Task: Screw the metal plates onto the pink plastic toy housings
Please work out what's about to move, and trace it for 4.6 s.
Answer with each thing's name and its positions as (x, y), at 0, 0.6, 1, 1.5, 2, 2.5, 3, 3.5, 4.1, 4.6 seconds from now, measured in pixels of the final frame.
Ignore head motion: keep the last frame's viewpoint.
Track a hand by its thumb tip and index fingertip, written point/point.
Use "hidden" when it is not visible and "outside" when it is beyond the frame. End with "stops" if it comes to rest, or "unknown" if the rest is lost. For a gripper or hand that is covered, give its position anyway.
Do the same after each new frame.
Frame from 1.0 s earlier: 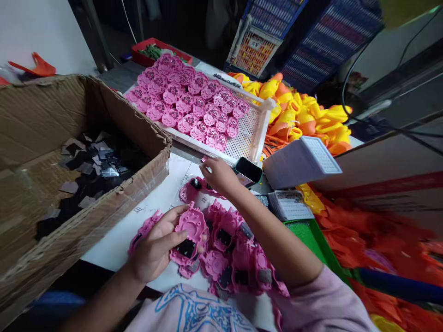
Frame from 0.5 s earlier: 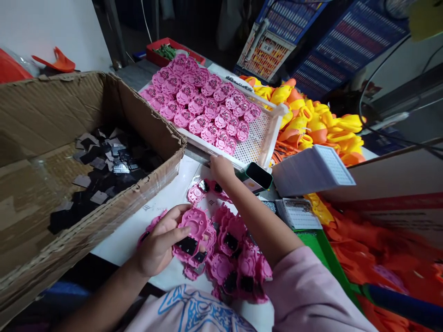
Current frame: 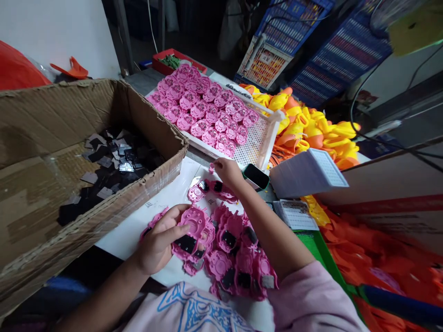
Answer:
pink toy housing with black plate: (190, 232) (197, 237) (202, 238) (211, 242) (215, 244) (217, 243) (218, 250) (219, 245) (223, 248) (215, 255)
small pink plastic button: (212, 168) (215, 219) hidden hidden hidden hidden hidden hidden hidden hidden
left hand: (191, 224)/(194, 211) (197, 228)/(199, 208) (204, 229)/(204, 208) (212, 238)/(212, 212) (218, 246)/(218, 219) (217, 241)/(216, 221) (214, 230)/(217, 231) (216, 235)/(220, 240) (216, 240)/(222, 239) (212, 238)/(209, 242)
right hand: (209, 164)/(211, 166) (211, 225)/(217, 220) (220, 230)/(204, 219) (227, 236)/(231, 231) (225, 227)/(224, 224) (227, 233)/(226, 230) (223, 233)/(223, 232) (222, 243)/(224, 243) (224, 253)/(227, 249) (232, 267)/(232, 252)

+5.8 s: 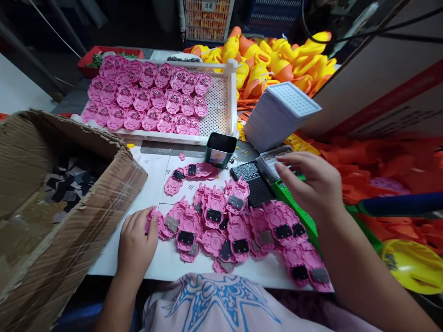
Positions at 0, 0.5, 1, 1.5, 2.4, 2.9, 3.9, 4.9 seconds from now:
pink toy housing with black plate: (154, 222) (149, 220) (147, 226) (146, 230) (142, 230) stops
pink toy housing with black plate: (193, 171) (193, 171) (193, 171) (193, 171) (194, 173) (177, 228) (195, 265) (153, 273)
left hand: (157, 217)/(157, 210) (148, 210)/(148, 204) (153, 223)/(146, 209) (159, 226)/(143, 215) (164, 253)/(165, 246) (154, 225)/(180, 229) (189, 257)/(210, 265) (120, 279)/(151, 251)
right hand: (277, 166)/(274, 163) (252, 144)/(251, 149) (239, 141)/(240, 140) (233, 136)/(233, 129) (192, 180)/(194, 181) (175, 234)/(165, 229) (206, 236)/(211, 239) (154, 255)/(157, 218)

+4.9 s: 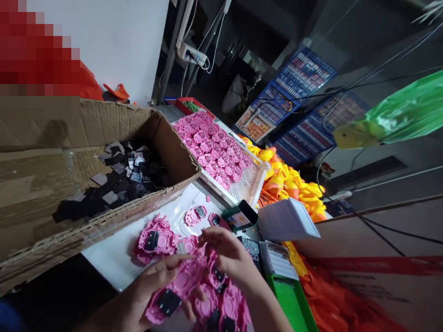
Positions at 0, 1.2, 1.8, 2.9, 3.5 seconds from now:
pink toy housing with black plate: (177, 286) (206, 258) outside outside (226, 249)
left hand: (176, 269)/(197, 262) (203, 246)/(210, 236) (258, 307)/(255, 291) (280, 316)/(261, 306) (233, 237)/(220, 225)
right hand: (217, 266)/(200, 235) (217, 248)/(212, 240) (266, 314)/(264, 307) outside/(288, 327) outside/(279, 328)

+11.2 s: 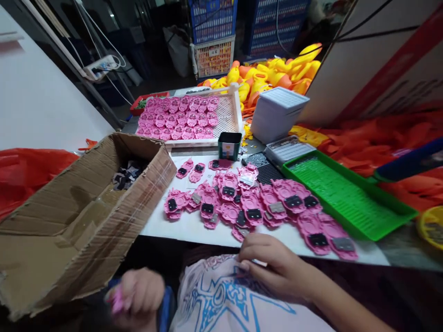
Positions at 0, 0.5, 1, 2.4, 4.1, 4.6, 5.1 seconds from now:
pink toy housing with black plate: (221, 164) (221, 164) (221, 164) (221, 164) (208, 160) (204, 178) (201, 179)
small pink plastic piece: (117, 300) (228, 220) (204, 201) hidden hidden hidden hidden
left hand: (129, 282)/(144, 287) (228, 215)/(234, 215) (202, 196)/(206, 193) (227, 182)/(237, 186) unknown
right hand: (243, 262)/(235, 267) (299, 271)/(294, 278) (271, 240)/(263, 238) (235, 200)/(230, 199) (203, 161)/(204, 157) (206, 168)/(192, 162) (210, 164)/(208, 162)

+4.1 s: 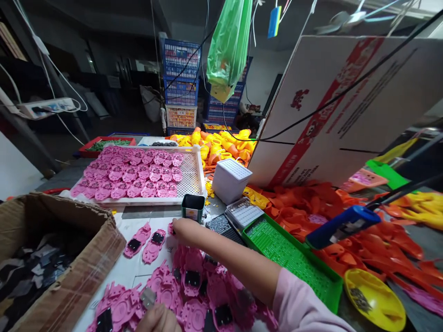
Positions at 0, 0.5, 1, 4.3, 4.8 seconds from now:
pink toy housing with black plate: (172, 229) (163, 292) (159, 290) (192, 281) (203, 291)
right hand: (166, 234)/(168, 227) (166, 304)/(150, 263) (172, 292)/(171, 261) (216, 261)/(212, 261) (219, 272)/(217, 285)

